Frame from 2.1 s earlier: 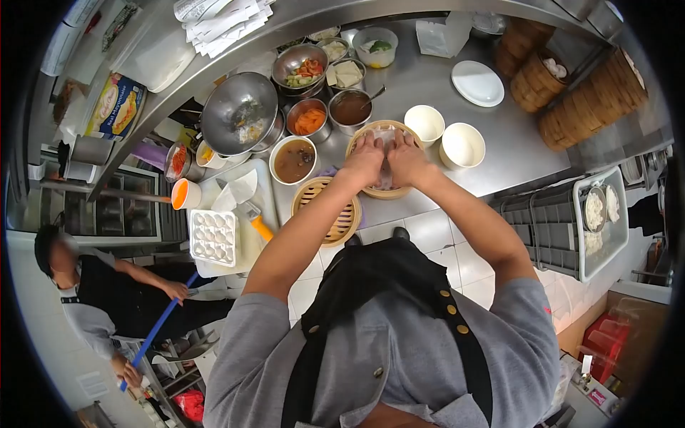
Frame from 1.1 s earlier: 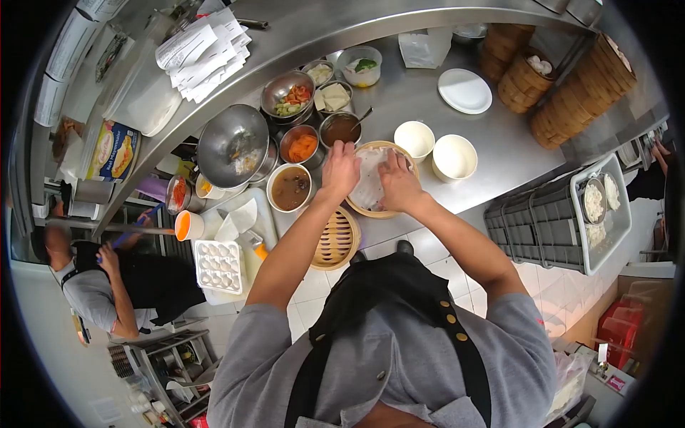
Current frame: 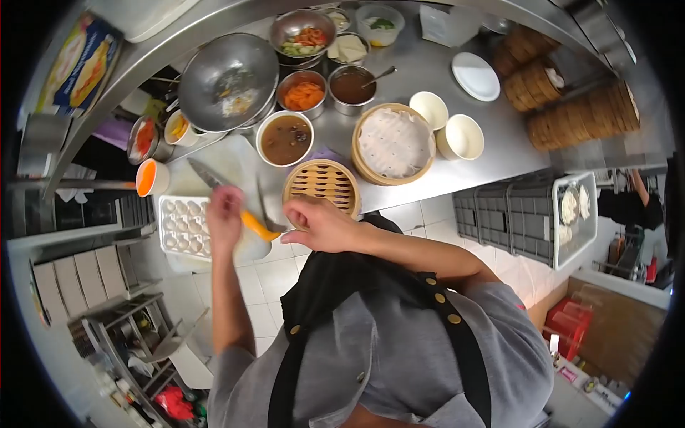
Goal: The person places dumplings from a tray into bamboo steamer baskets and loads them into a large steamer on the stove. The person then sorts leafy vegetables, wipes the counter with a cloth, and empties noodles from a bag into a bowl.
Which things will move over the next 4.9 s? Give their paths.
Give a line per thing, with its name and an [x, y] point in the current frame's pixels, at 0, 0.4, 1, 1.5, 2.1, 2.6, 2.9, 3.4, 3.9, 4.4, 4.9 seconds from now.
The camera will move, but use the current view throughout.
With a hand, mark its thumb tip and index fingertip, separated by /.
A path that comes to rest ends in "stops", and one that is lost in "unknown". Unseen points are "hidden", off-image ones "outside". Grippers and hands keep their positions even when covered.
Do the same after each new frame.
white plastic dumpling tray: [187, 226] [187, 226] [187, 226] [187, 226] [187, 226] [187, 226] [187, 226] [187, 226] [187, 226] [196, 220] [202, 231]
round perforated paper steamer liner: [251, 189] [303, 202] [317, 202] [320, 195] [319, 194] [318, 196] [319, 196] [320, 192] [317, 197] stops
small white dumpling: hidden hidden [208, 248] [208, 248] [208, 248] [208, 248] [208, 248] [208, 248] [208, 248] [208, 248] [222, 245]
small white dumpling: hidden hidden [195, 245] [195, 245] [195, 245] [195, 245] [195, 245] [195, 245] [195, 245] [195, 245] [209, 251]
left hand: [239, 195]/[240, 195] [266, 210]/[267, 211] [324, 203]/[319, 183] [319, 195]/[310, 175] [309, 212]/[312, 188] [307, 201]/[309, 175] [307, 218]/[313, 181] [310, 212]/[313, 177] [308, 214]/[304, 188] [157, 226]/[156, 225] [172, 248]/[176, 249]
right hand: [289, 240]/[290, 215] [331, 200]/[335, 198] [349, 201]/[354, 180] [340, 204]/[329, 185] [334, 210]/[324, 185] [332, 210]/[322, 185] [334, 214]/[321, 180] [331, 209]/[321, 176] [324, 208]/[312, 186] [224, 247]/[225, 227] [206, 244]/[209, 223]

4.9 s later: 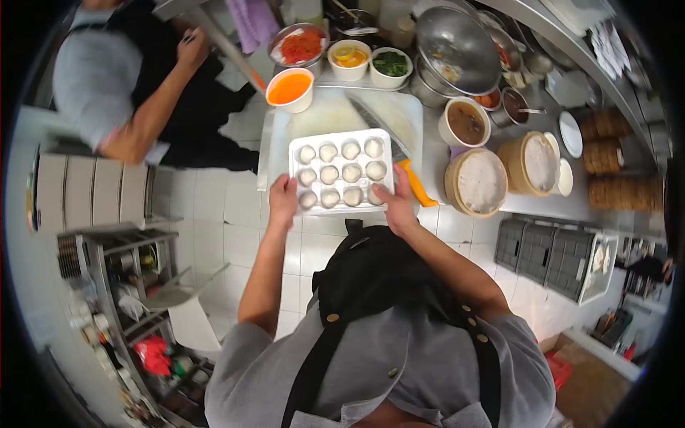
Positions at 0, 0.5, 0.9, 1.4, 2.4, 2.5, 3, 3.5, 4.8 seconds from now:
white plastic dumpling tray: [341, 172] [457, 216] [497, 250] [516, 255] [488, 247] [488, 247] [497, 244] [507, 243] [453, 248]
small white dumpling: [377, 195] [495, 183] [518, 215] [519, 223] [497, 199] [492, 188] stops
small white dumpling: [376, 170] [469, 174] [496, 218] [503, 241] [465, 251] [464, 254] [477, 253] [492, 251] [495, 181]
small white dumpling: [352, 172] [464, 203] [502, 243] [518, 251] [484, 251] [484, 251] hidden hidden [455, 259]
small white dumpling: [353, 196] [488, 210] [519, 238] [506, 234] [481, 228] [479, 228] hidden hidden [433, 238]
small white dumpling: [351, 150] [435, 194] [477, 247] [504, 269] [479, 268] [479, 270] [491, 266] hidden [454, 274]
small white dumpling: [374, 148] [441, 165] [471, 221] [490, 260] [459, 271] [460, 273] [473, 272] [481, 270] [441, 290]
left hand: [293, 179]/[296, 182] [440, 136]/[440, 122] [508, 220]/[514, 211] [511, 241]/[511, 226] [468, 253]/[472, 237] [469, 259]/[469, 239] [479, 258]/[481, 238] [489, 259]/[492, 237] [439, 281]/[430, 259]
right hand: [376, 186]/[384, 165] [497, 181]/[474, 155] [538, 214]/[544, 192] [530, 231]/[531, 231] [505, 198]/[505, 196] [495, 185]/[496, 183] [492, 245]/[489, 239] [498, 255]/[495, 245] [493, 185]/[495, 173]

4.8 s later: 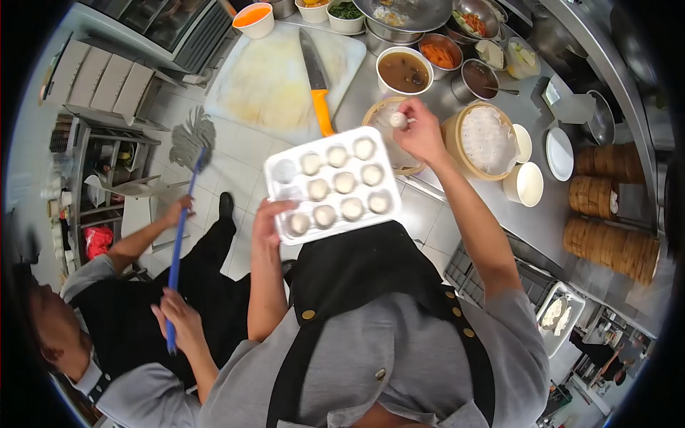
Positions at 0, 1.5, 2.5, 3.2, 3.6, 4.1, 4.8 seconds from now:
white plastic dumpling tray: [332, 185] [337, 187] [337, 187] [340, 185] [346, 182] [340, 181] [296, 182]
small white dumpling: [398, 120] [380, 117] stops
small white dumpling: [318, 189] [323, 191] [412, 113] stops
small white dumpling: [310, 164] [319, 161] [318, 160] [323, 156] [333, 150] [408, 125] [418, 133]
small white dumpling: [324, 216] [330, 216] [331, 215] [333, 210] [335, 207] [330, 210] [292, 208]
small white dumpling: [299, 224] [306, 221] [304, 220] [306, 217] [308, 214] [302, 214] [269, 216]
left hand: [291, 205]/[298, 184] [296, 205]/[309, 174] [296, 208]/[309, 172] [300, 201]/[312, 161] [306, 195]/[316, 149] [297, 188]/[309, 157] [261, 197]/[268, 167]
right hand: [399, 128]/[403, 113] [333, 197]/[323, 179] [331, 167]/[318, 155] [334, 171]/[327, 149] [344, 167]/[338, 149] [409, 139]/[410, 114] [401, 139]/[400, 126]

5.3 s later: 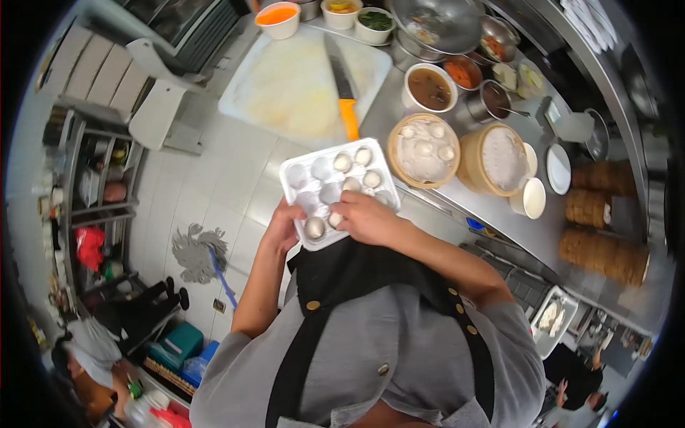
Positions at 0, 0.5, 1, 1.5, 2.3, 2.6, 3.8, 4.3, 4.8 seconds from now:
white plastic dumpling tray: [339, 193] [336, 160] [372, 132] [387, 126] [334, 102] [296, 89] [349, 87] [324, 92] [294, 82]
small white dumpling: [336, 219] [339, 189] [376, 162] [388, 161] hidden hidden [435, 176] stops
small white dumpling: [315, 228] [322, 206] [364, 176] [382, 169] [312, 137] [265, 118] [301, 99] [272, 102] [258, 107]
left hand: [305, 215]/[313, 182] [306, 192]/[308, 157] [353, 162]/[342, 123] [373, 155]/[356, 117] [303, 114]/[304, 87] [257, 97]/[271, 76] [300, 81]/[313, 64] [278, 82]/[285, 70] [252, 93]/[250, 88]
right hand: [342, 226]/[337, 214] [339, 198]/[343, 184] [382, 168]/[394, 146] [395, 165]/[405, 150] [441, 168]/[446, 161] [415, 136]/[419, 123] [304, 108]/[307, 108] [273, 111]/[277, 114] [261, 107]/[265, 109]

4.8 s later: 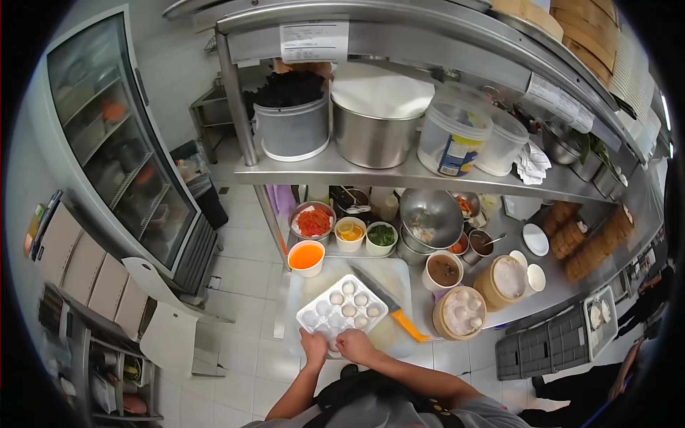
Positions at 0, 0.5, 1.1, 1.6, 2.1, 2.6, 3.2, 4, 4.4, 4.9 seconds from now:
small white dumpling: [334, 345] [351, 335] [373, 322] [481, 318] [465, 322] [463, 324] [467, 319] [475, 313] [468, 318] [472, 319]
left hand: [316, 333]/[309, 328] [320, 331]/[315, 315] [326, 324]/[310, 333] [464, 338]/[465, 321] [458, 343]/[466, 330] [454, 335]/[459, 323] [457, 332]/[460, 322] [474, 320]/[478, 308] [470, 320]/[472, 312] [467, 320]/[470, 312]
right hand: [337, 344]/[341, 344] [340, 341]/[345, 340] [385, 318]/[386, 318] [490, 314]/[490, 314] [471, 320]/[473, 319] [470, 321]/[470, 321] [474, 313]/[474, 311] [484, 308]/[485, 308] [477, 314]/[477, 314] [477, 327]/[477, 312]

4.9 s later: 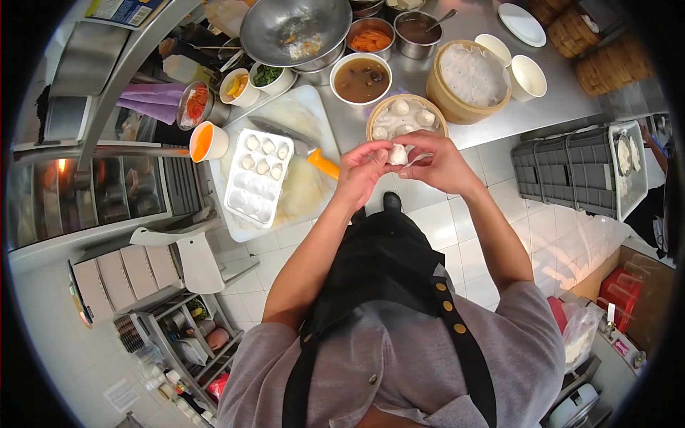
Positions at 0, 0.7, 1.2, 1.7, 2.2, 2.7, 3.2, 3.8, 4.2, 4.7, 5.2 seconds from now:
white plastic dumpling tray: [258, 178] [258, 178] [258, 178] [258, 178] [258, 178] [273, 188] [375, 250] [398, 234] [395, 247] [418, 253] [484, 233]
small white dumpling: [397, 155] [419, 145] [410, 153] [407, 159] stops
left hand: [387, 158]/[391, 144] [399, 152]/[401, 140] [415, 185]/[417, 174] [384, 171]/[381, 154] [220, 196]/[214, 197] [227, 212]/[234, 208] [344, 212]/[370, 209] [353, 240]/[365, 224] [350, 255]/[360, 237] [373, 231]/[386, 221] [456, 222]/[463, 207]
right hand: [402, 172]/[397, 144] [423, 160]/[420, 137] [422, 157]/[408, 144] [422, 148]/[408, 141] [308, 216]/[310, 206] [297, 210]/[296, 192] [427, 240]/[419, 221] [410, 115]/[396, 112] [404, 116]/[385, 109] [413, 240]/[396, 224] [482, 218]/[478, 201]

